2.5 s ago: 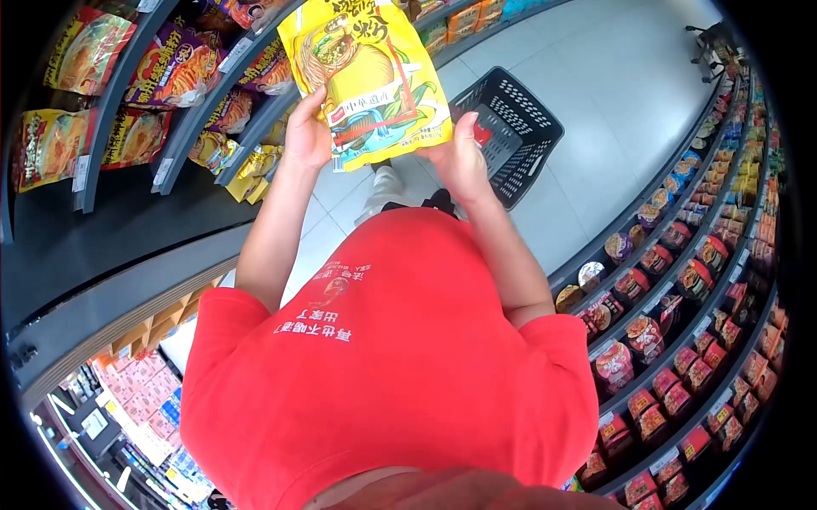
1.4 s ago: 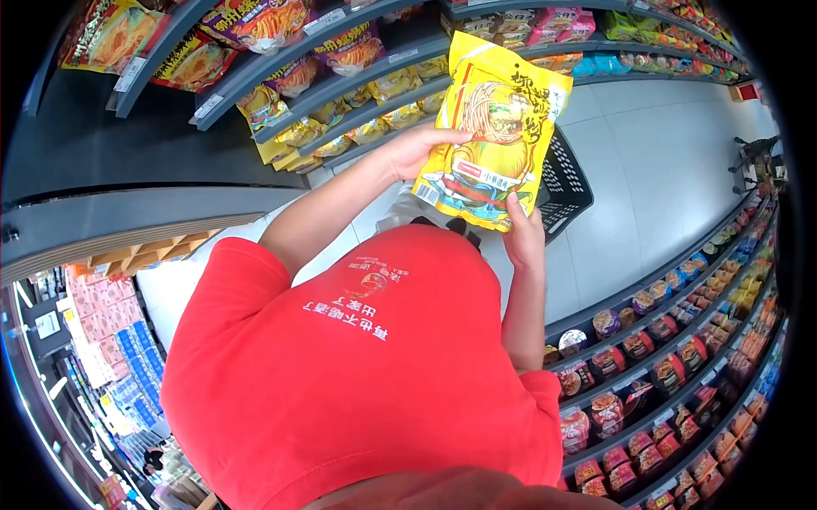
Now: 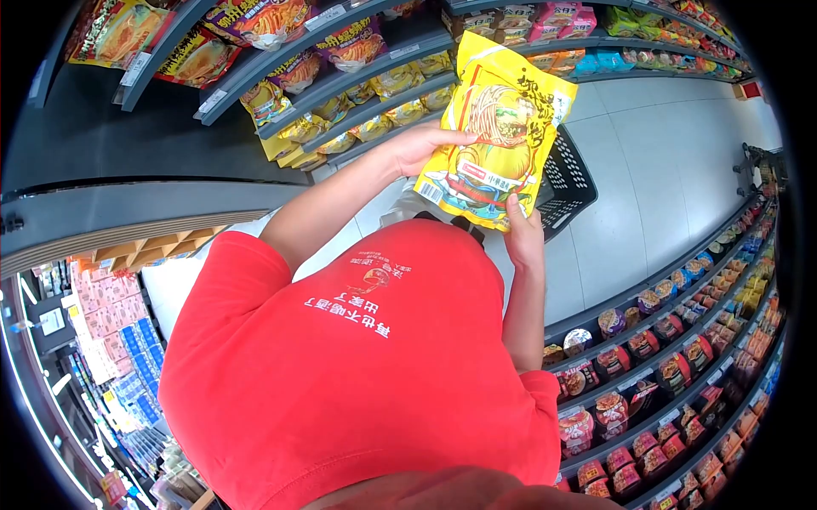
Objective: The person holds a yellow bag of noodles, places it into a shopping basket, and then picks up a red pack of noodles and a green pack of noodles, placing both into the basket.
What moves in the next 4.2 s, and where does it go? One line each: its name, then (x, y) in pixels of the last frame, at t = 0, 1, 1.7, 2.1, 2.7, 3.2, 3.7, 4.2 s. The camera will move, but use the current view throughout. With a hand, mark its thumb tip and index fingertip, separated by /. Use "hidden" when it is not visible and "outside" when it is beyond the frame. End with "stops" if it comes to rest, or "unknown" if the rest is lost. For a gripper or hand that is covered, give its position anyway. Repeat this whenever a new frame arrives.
yellow bag of noodles: (495, 131) (502, 139) (502, 139) (499, 142) (398, 133) (373, 168) (398, 167) (402, 166)
left hand: (477, 139)/(493, 132) (484, 149)/(500, 141) (486, 149)/(501, 141) (478, 148)/(489, 144) (374, 146)/(387, 144) (358, 191)/(362, 188) (385, 188)/(386, 185) (395, 185)/(394, 183)

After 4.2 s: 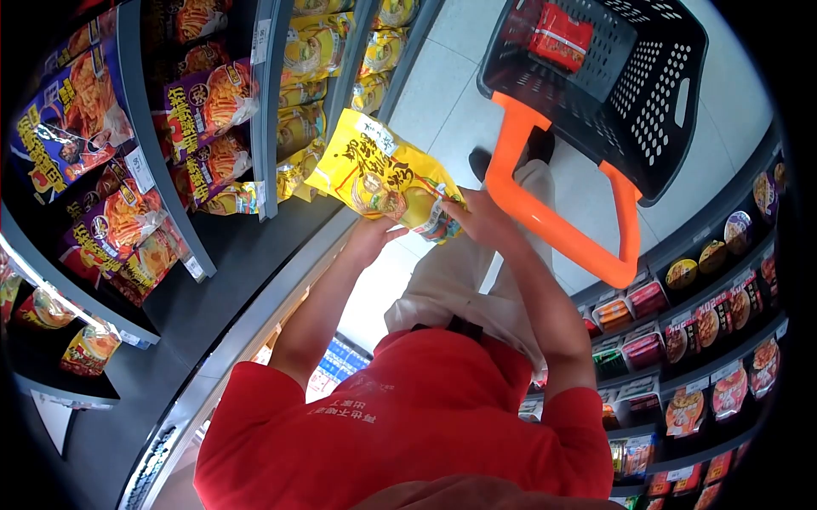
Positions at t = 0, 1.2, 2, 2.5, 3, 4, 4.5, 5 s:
yellow bag of noodles: (388, 178) (395, 168) (399, 170) (392, 175) (396, 181) (393, 194) stops
left hand: (398, 212)/(402, 198) (378, 207)/(390, 187) (377, 206)/(391, 190) (381, 213)/(394, 195) (387, 220)/(396, 206) (381, 226)/(389, 219) (380, 226)/(387, 218) (379, 224)/(388, 211)
right hand: (447, 205)/(459, 202) (466, 182)/(459, 185) (469, 179)/(461, 184) (461, 189)/(452, 193) (457, 206)/(452, 201) (449, 222)/(442, 217) (450, 221)/(443, 220) (455, 211)/(444, 214)

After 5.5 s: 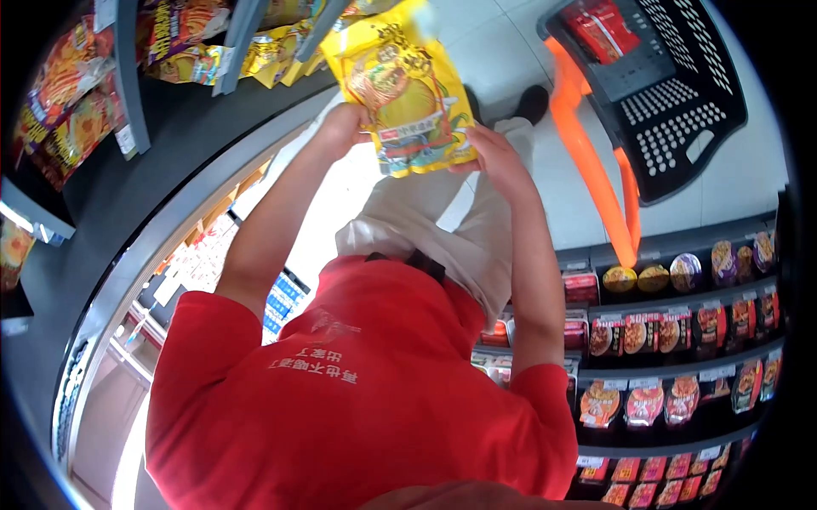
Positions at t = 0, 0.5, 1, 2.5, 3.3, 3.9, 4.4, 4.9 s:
yellow bag of noodles: (402, 92) (399, 89) (400, 88) (379, 100) (406, 93) (434, 79) (445, 69) (451, 65)
left hand: (367, 118)/(376, 111) (367, 117)/(378, 110) (366, 116)/(376, 109) (354, 135)/(364, 124) (378, 128)/(385, 118) (404, 119)/(411, 111) (427, 111)/(433, 104) (439, 102)/(443, 94)
right hand: (469, 129)/(451, 130) (466, 128)/(448, 130) (465, 124)/(447, 127) (435, 137)/(425, 131) (464, 135)/(456, 127) (501, 128)/(492, 121) (509, 128)/(500, 126) (512, 124)/(502, 119)

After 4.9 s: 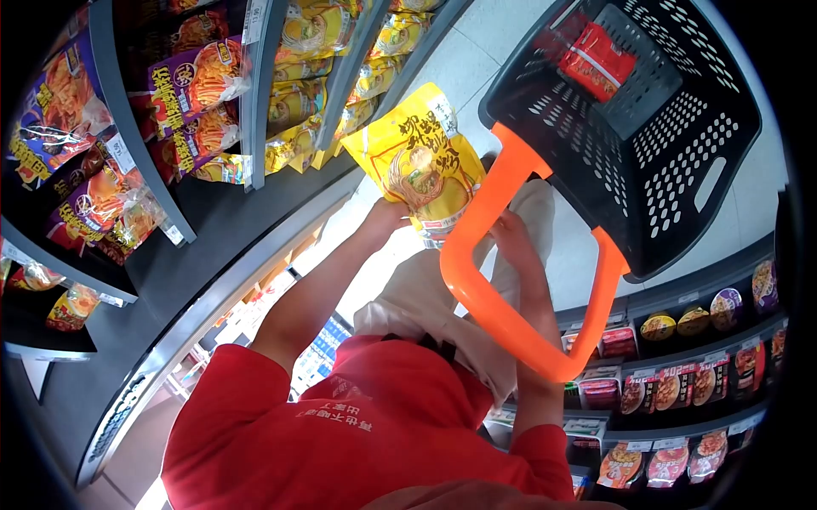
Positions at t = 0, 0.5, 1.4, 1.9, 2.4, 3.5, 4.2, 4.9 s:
yellow bag of noodles: (420, 166) (406, 167) (375, 185) (360, 205) (329, 246) (314, 340) (317, 354) (319, 355)
left hand: (411, 208)/(420, 195) (398, 208)/(407, 192) (345, 211)/(349, 206) (337, 226)/(345, 218) (323, 263)/(334, 247) (317, 354)/(317, 334) (297, 370)/(311, 348) (300, 365)/(318, 343)
right hand: (487, 214)/(480, 209) (475, 210)/(467, 208) (443, 241)/(432, 231) (425, 270)/(419, 254) (366, 312)/(371, 302) (334, 361)/(345, 346) (341, 372)/(359, 349) (339, 377)/(350, 356)

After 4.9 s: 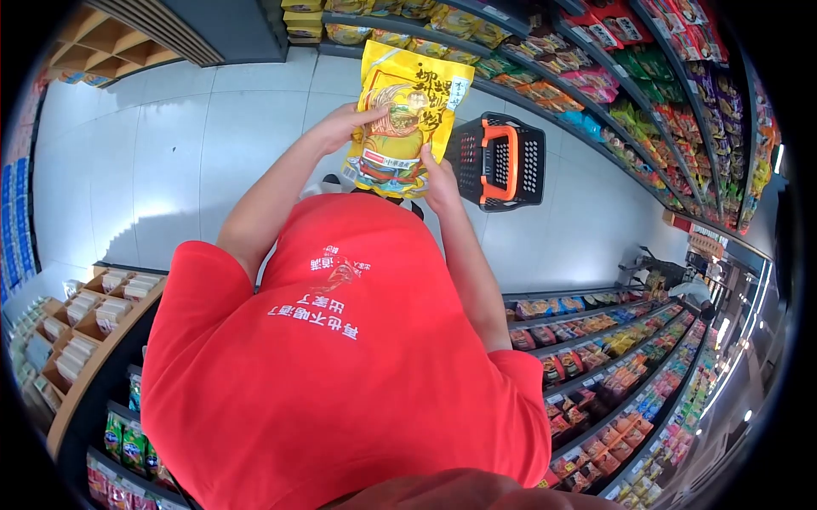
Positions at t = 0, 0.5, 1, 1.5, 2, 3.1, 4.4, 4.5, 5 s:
yellow bag of noodles: (406, 120) (391, 116) (392, 118) (390, 118) (410, 100) (440, 59) (411, 49) (408, 46) (414, 31)
left hand: (388, 108)/(391, 112) (372, 104)/(378, 111) (374, 104)/(380, 111) (372, 101)/(378, 111) (400, 82)/(398, 95) (437, 46)/(427, 54) (396, 42)/(384, 48) (394, 41)/(380, 47) (397, 21)/(390, 28)
right hand: (427, 147)/(417, 143) (417, 139)/(406, 138) (416, 141)/(404, 140) (415, 140)/(405, 141) (433, 124)/(421, 126) (457, 83)/(446, 83) (427, 67)/(418, 71) (424, 63)/(416, 68) (431, 41)/(428, 42)

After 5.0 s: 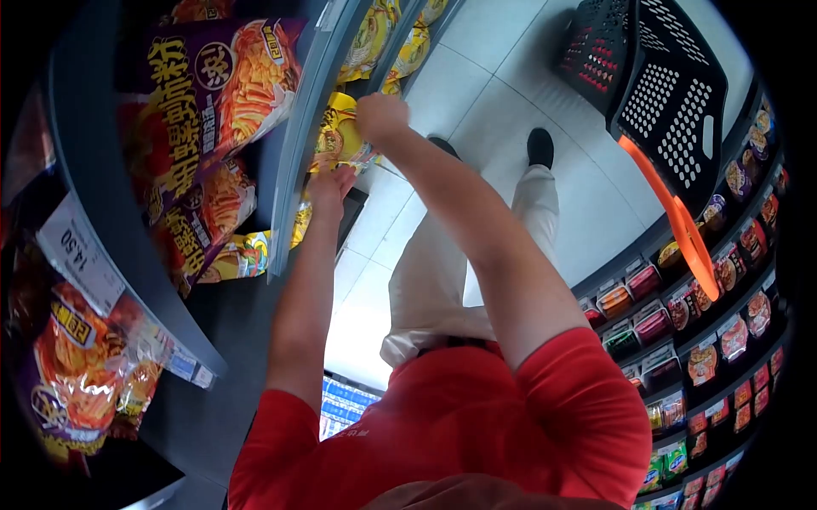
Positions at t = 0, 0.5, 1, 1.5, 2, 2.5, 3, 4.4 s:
yellow bag of noodles: (341, 135) (349, 112) (337, 112) hidden hidden hidden hidden hidden
black shopping basket with orange handle: (648, 97) (648, 97) (648, 97) (648, 97) (648, 97) (687, 105) (694, 89) hidden
left hand: (323, 164)/(335, 165) (316, 141)/(322, 134) (323, 142)/(329, 138) (418, 168)/(426, 170) (438, 188)/(439, 186) (504, 257)/(497, 246) (541, 265)/(532, 259) unknown
right hand: (365, 116)/(366, 114) (372, 108)/(377, 101) (337, 123)/(345, 110) (426, 153)/(422, 152) (691, 318)/(696, 298) (711, 286)/(710, 276) (737, 268)/(729, 260) unknown

